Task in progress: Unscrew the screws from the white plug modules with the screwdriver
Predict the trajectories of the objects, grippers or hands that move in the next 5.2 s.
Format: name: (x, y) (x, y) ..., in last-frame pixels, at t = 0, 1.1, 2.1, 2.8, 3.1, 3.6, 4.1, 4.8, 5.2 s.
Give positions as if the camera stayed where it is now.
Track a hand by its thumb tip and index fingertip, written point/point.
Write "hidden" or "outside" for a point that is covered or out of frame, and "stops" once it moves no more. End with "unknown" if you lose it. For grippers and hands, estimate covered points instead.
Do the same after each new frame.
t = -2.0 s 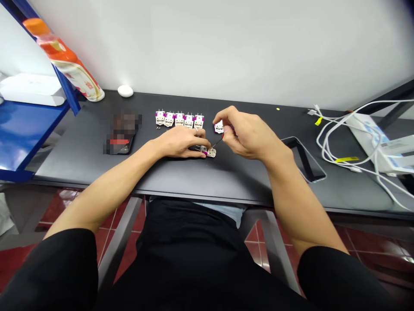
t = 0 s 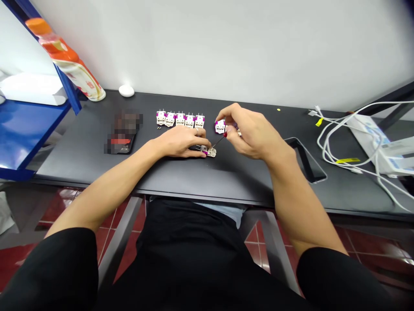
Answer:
right hand: (224, 128)/(215, 122) (229, 126)/(219, 121) (219, 130)/(213, 130) (220, 134)/(209, 133) (219, 132)/(212, 133) (217, 132)/(212, 135) (215, 135)/(213, 137) (223, 137)/(210, 137) (222, 137)/(210, 134)

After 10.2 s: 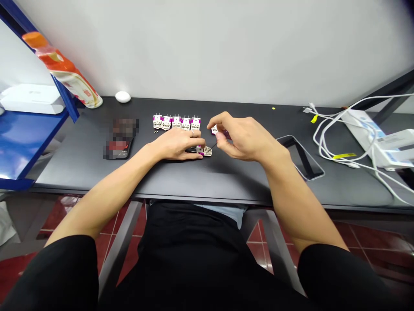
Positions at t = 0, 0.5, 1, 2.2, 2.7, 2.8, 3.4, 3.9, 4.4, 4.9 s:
right hand: (219, 135)/(207, 128) (220, 139)/(209, 138) (220, 137)/(208, 130) (217, 133)/(211, 134) (217, 133)/(211, 134) (217, 132)/(211, 134) (218, 131)/(209, 130) (219, 134)/(208, 134) (217, 133)/(207, 129) (218, 131)/(208, 122)

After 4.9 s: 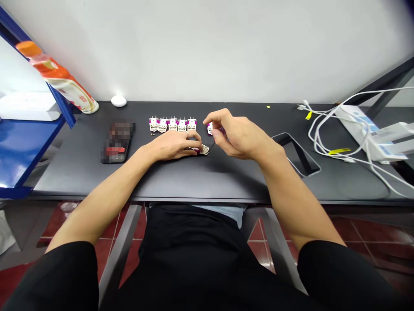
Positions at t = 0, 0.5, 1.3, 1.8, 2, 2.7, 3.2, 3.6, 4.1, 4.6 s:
small screwdriver with red and purple handle: (215, 141) (218, 130) (215, 135) (214, 135) (215, 134) (214, 132) (218, 134) (220, 139) (219, 140) (218, 134)
white and purple plug module: (202, 149) (199, 142) (200, 138) (197, 132) (197, 129) (195, 126) (197, 129) (197, 135) stops
left hand: (196, 153)/(201, 151) (193, 146)/(197, 136) (194, 141)/(203, 141) (198, 138)/(197, 127) (201, 137)/(194, 124) (202, 135)/(192, 122) (202, 133)/(196, 123) (202, 131)/(198, 126) (204, 130)/(200, 128) (201, 128)/(197, 125)
right hand: (213, 132)/(203, 124) (210, 129)/(205, 127) (210, 138)/(202, 137) (206, 137)/(202, 138) (205, 135)/(203, 137) (202, 133)/(200, 133) (201, 138)/(200, 142) (200, 139)/(201, 145) (204, 139)/(199, 146) (200, 138)/(200, 141)

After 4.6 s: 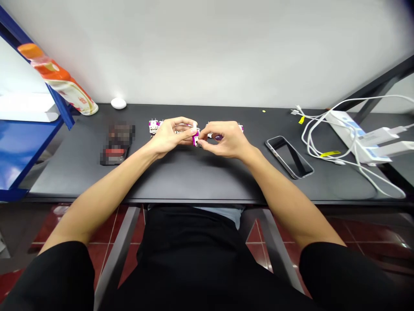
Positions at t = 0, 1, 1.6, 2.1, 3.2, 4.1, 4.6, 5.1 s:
small screwdriver with red and purple handle: (217, 136) (211, 142) (207, 148) (204, 148) (212, 134) (214, 130) (216, 130) (219, 135)
white and purple plug module: (196, 136) (190, 129) (190, 128) (190, 128) (194, 128) (204, 128) (200, 131) (200, 131)
white and purple plug module: (211, 127) (211, 127) (211, 127) (211, 127) (211, 127) (210, 128) (210, 128) (212, 136)
left hand: (201, 131)/(197, 128) (196, 122)/(191, 120) (194, 120)/(190, 119) (195, 120)/(190, 119) (197, 120)/(193, 119) (198, 134)/(195, 133) (195, 149)/(200, 148) (196, 148)/(200, 142)
right hand: (200, 140)/(200, 144) (207, 148)/(204, 149) (198, 151)/(194, 155) (194, 153)/(193, 152) (194, 141)/(193, 119) (201, 133)/(199, 121) (205, 129)/(202, 123) (209, 145)/(209, 135)

